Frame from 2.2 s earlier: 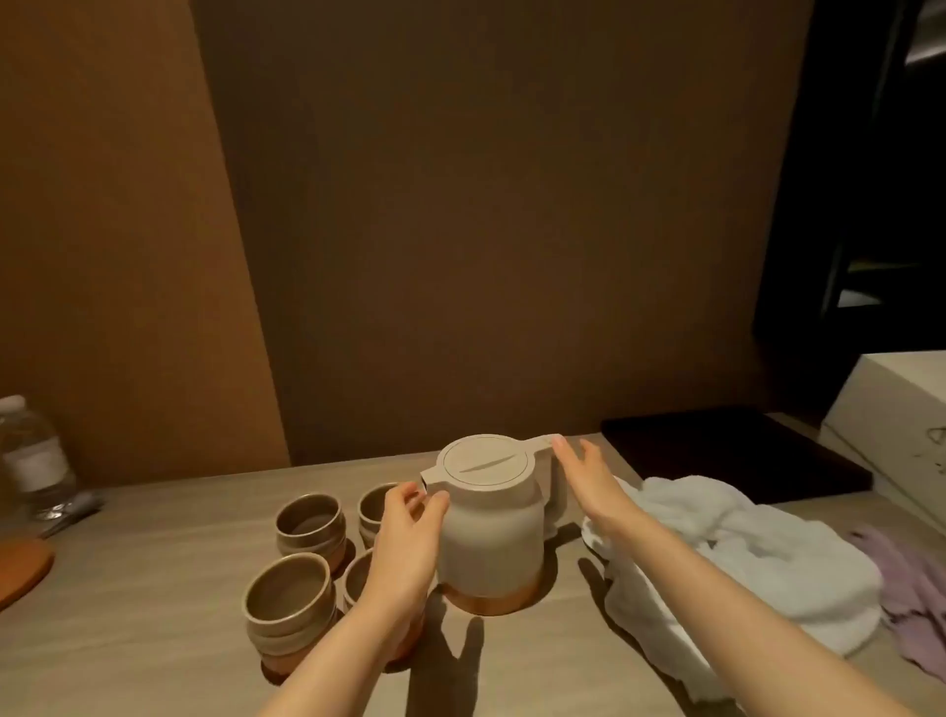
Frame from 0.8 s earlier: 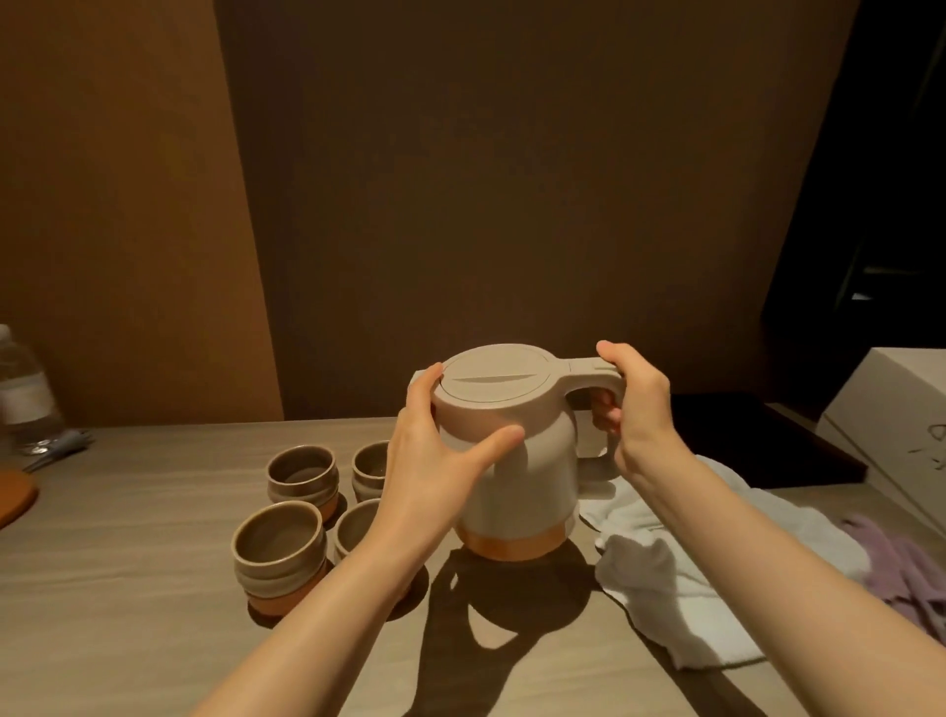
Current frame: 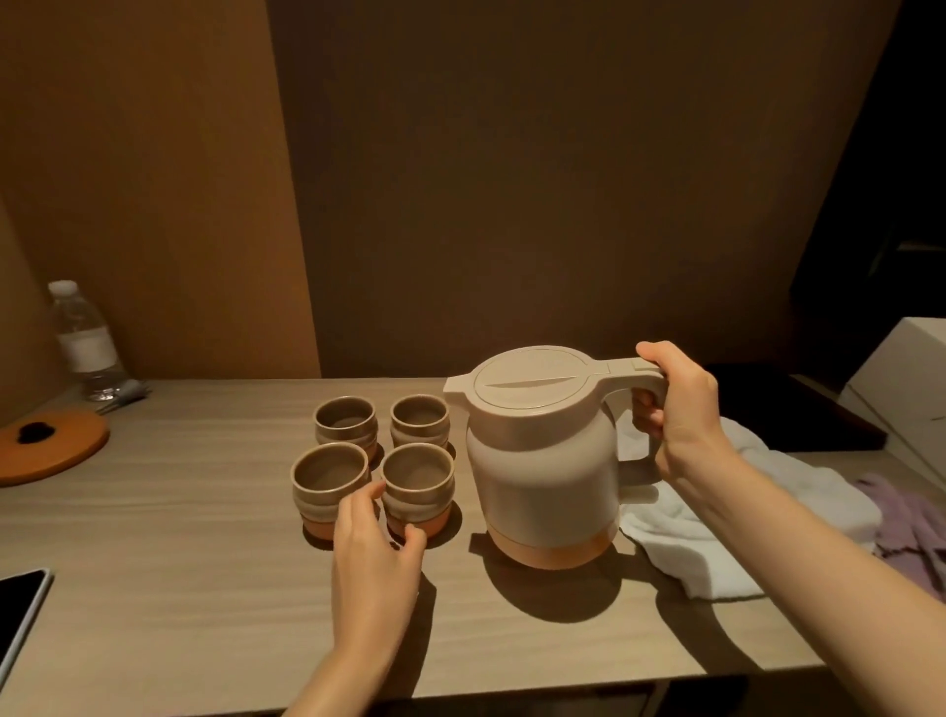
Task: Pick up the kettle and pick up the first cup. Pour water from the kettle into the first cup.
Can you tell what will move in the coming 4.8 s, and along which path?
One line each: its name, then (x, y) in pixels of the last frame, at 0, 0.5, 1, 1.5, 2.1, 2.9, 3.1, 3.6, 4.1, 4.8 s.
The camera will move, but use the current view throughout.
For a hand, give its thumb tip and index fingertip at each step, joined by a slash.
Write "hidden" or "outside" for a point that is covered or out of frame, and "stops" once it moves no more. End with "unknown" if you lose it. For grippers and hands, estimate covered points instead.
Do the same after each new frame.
white kettle with orange base: (544, 455) (565, 470) (573, 470) (571, 471) (533, 488) (539, 500) (541, 503) (544, 509) stops
ribbed ceramic cup: (418, 488) (419, 481) (432, 480) (430, 421) (400, 429) (400, 465) (401, 472) (406, 486) (410, 493) (407, 499)
left hand: (416, 525)/(384, 478) (465, 510)/(384, 469) (475, 512)/(398, 454) (441, 475)/(407, 381) (422, 483)/(386, 384) (432, 516)/(379, 420) (436, 525)/(378, 429) (446, 537)/(381, 447) (454, 540)/(380, 453) (456, 546)/(376, 463)
right hand: (640, 345)/(640, 381) (657, 365)/(664, 405) (666, 366)/(672, 402) (667, 359)/(670, 394) (622, 357)/(627, 397) (602, 354)/(611, 388) (602, 356)/(614, 390) (600, 360)/(610, 395) (598, 360)/(605, 396) (594, 354)/(600, 395)

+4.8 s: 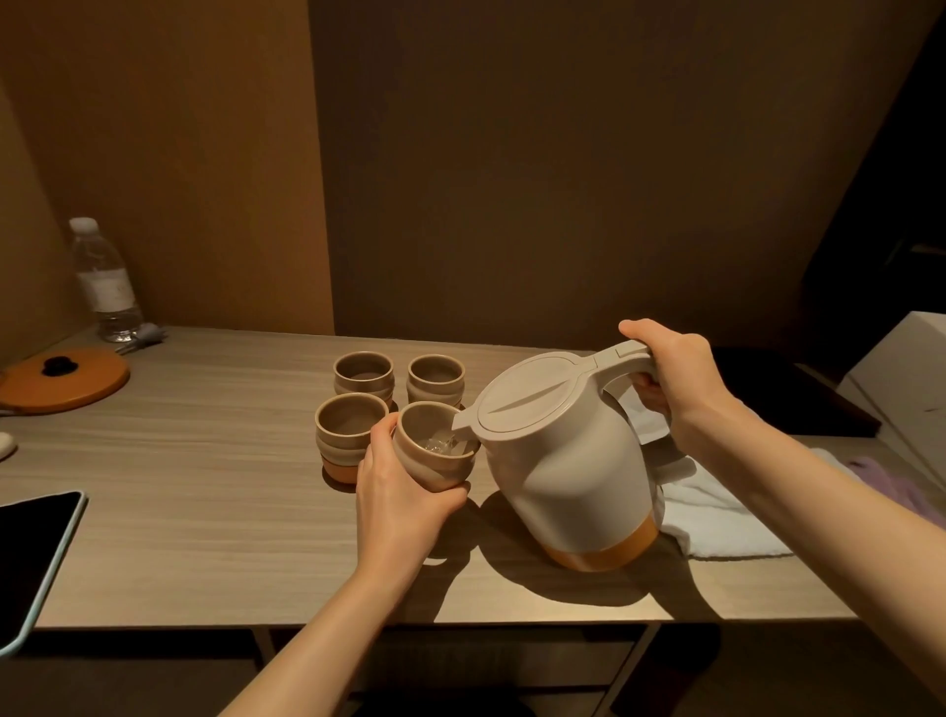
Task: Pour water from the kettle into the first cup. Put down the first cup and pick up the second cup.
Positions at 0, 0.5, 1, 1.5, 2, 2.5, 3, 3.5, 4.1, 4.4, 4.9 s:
ribbed ceramic cup: (435, 444) (440, 443) (442, 443) (444, 446) (445, 450) (449, 425) (454, 422) (448, 427) (433, 425) stops
left hand: (474, 493)/(402, 412) (480, 491)/(408, 409) (484, 489)/(411, 412) (487, 491)/(411, 415) (490, 493)/(418, 424) (495, 457)/(419, 400) (489, 457)/(426, 404) (482, 462)/(419, 406) (388, 449)/(364, 409) (390, 446)/(316, 390) (385, 444)/(306, 401)
right hand: (621, 319)/(624, 358) (628, 322)/(627, 352) (630, 320)/(627, 348) (629, 317)/(630, 348) (626, 320)/(627, 350) (644, 340)/(653, 376) (667, 351)/(667, 393) (664, 352)/(659, 392) (651, 355)/(644, 394) (644, 359)/(643, 399) (645, 368)/(650, 413)

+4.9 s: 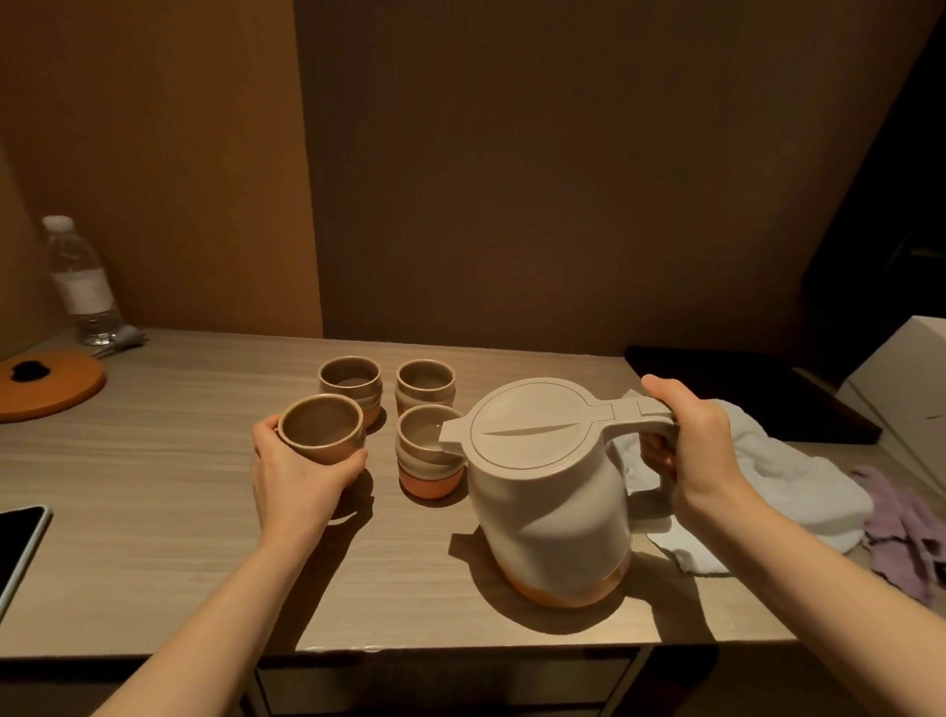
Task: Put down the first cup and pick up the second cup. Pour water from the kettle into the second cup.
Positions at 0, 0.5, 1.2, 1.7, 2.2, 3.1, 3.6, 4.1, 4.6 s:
white kettle with orange base: (548, 491) (542, 499) (526, 495) (522, 494) (511, 489) (499, 489) (496, 491) (493, 492) (487, 494)
ribbed ceramic cup: (322, 432) (373, 465) (383, 469) (393, 451) (384, 463) (368, 481) (363, 489) (360, 495) (358, 498)
left hand: (370, 455)/(287, 410) (421, 510)/(346, 431) (420, 525)/(359, 427) (415, 510)/(371, 394) (411, 516)/(360, 418) (404, 529)/(345, 446) (404, 536)/(341, 455) (402, 538)/(338, 463) (399, 543)/(336, 469)
right hand: (643, 376)/(648, 425) (628, 374)/(637, 426) (601, 360)/(612, 413) (593, 356)/(608, 408) (568, 347)/(586, 397) (545, 343)/(558, 392) (539, 343)/(549, 395) (533, 346)/(544, 394) (521, 346)/(535, 399)

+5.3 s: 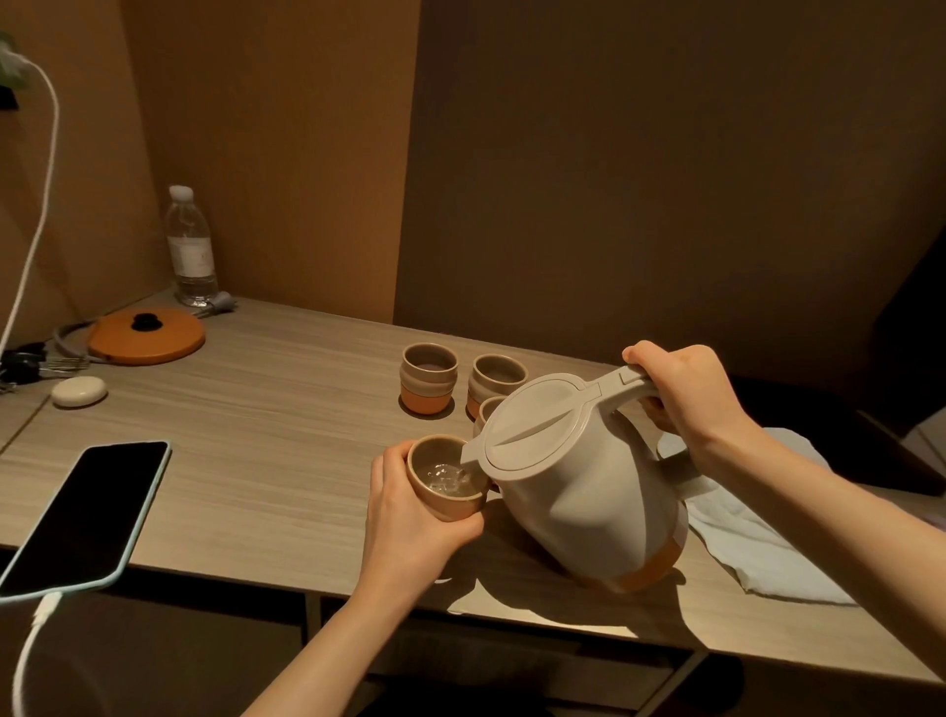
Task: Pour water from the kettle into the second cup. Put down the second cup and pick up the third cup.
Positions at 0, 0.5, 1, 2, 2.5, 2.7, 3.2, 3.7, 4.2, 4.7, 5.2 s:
white kettle with orange base: (582, 483) (582, 483) (581, 482) (605, 488) (624, 492) (630, 494) (633, 494) (635, 496) (634, 496) (635, 487) (636, 487)
ribbed ceramic cup: (446, 476) (444, 480) (443, 480) (466, 473) (480, 459) (460, 443) (422, 423) stops
left hand: (487, 520)/(433, 444) (484, 523)/(429, 447) (485, 524)/(429, 447) (512, 518)/(450, 439) (525, 500)/(462, 428) (503, 480)/(439, 414) (462, 448)/(400, 400) (474, 426)/(405, 364) (507, 374)/(479, 334) (526, 395)/(479, 356) (531, 386)/(490, 349)
right hand: (625, 351)/(639, 397) (621, 348)/(628, 397) (622, 349)/(629, 398) (673, 365)/(694, 415) (715, 384)/(729, 429) (726, 390)/(736, 432) (730, 395)/(740, 437) (739, 402)/(734, 438) (744, 403)/(733, 436) (739, 397)/(748, 439) (738, 399)/(750, 437)

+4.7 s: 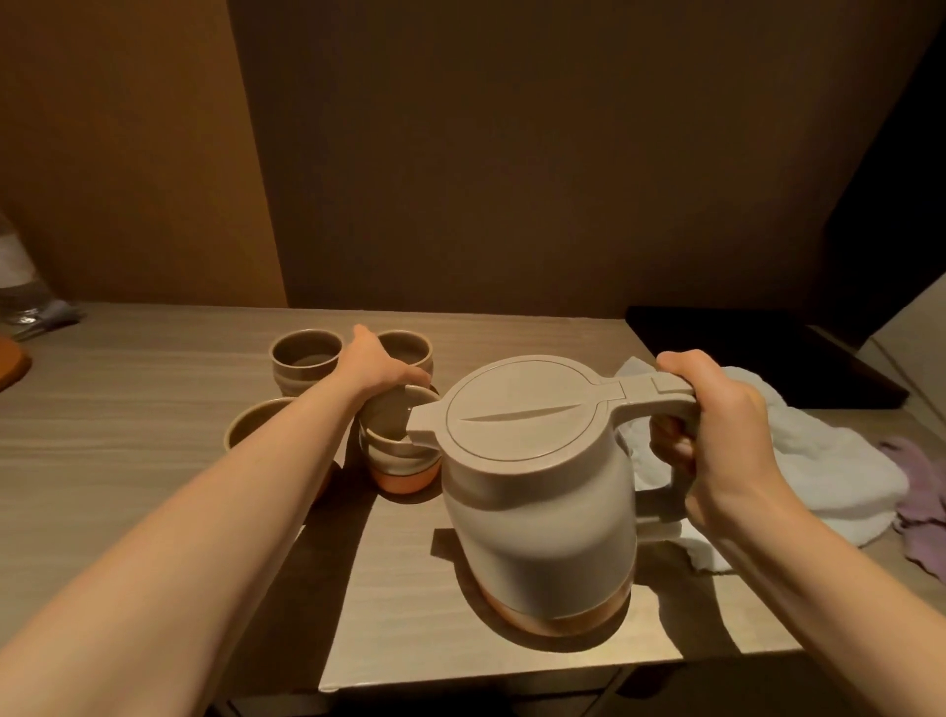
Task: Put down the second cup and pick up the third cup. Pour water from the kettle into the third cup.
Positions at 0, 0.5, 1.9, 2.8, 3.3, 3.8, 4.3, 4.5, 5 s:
white kettle with orange base: (538, 494) (538, 494) (540, 535) (511, 529) (485, 528) (470, 527) (462, 529) stops
ribbed ceramic cup: (405, 356) (406, 346) (343, 499) (335, 472) (312, 491) (298, 503) (292, 513) stops
left hand: (430, 376)/(373, 336) (433, 365)/(382, 325) (389, 554)/(324, 443) (378, 536)/(323, 415) (360, 553)/(299, 438) (346, 567)/(282, 457) (340, 576)/(275, 463) (339, 579)/(273, 463) (340, 579)/(267, 467)
right hand: (660, 354)/(669, 417) (659, 358)/(671, 412) (672, 385)/(673, 438) (600, 348)/(622, 414) (555, 332)/(569, 401) (524, 329)/(540, 397) (502, 325)/(510, 395) (502, 325)/(511, 393) (497, 324)/(502, 386)

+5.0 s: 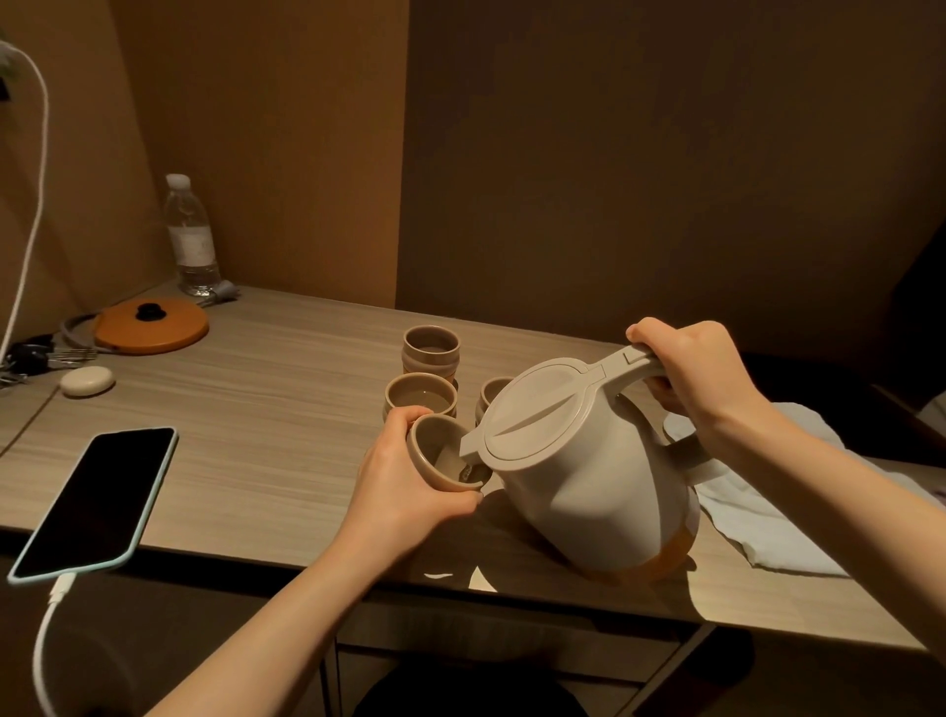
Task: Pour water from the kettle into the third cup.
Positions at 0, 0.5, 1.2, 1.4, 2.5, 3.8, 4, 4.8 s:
white kettle with orange base: (587, 470) (586, 471) (581, 470) (580, 470) (575, 468) (600, 465) (601, 465) (609, 467)
ribbed ceramic cup: (446, 452) (445, 454) (441, 460) (440, 460) (437, 465) (456, 464) stops
left hand: (484, 501)/(437, 413) (482, 503)/(435, 413) (480, 508)/(432, 417) (479, 507)/(432, 417) (476, 512)/(430, 425) (495, 512)/(447, 426) stops
right hand: (630, 327)/(631, 370) (627, 327)/(629, 372) (618, 325)/(626, 375) (615, 324)/(626, 373) (600, 321)/(613, 372) (621, 309)/(637, 362) (623, 307)/(635, 359) (628, 312)/(644, 362)

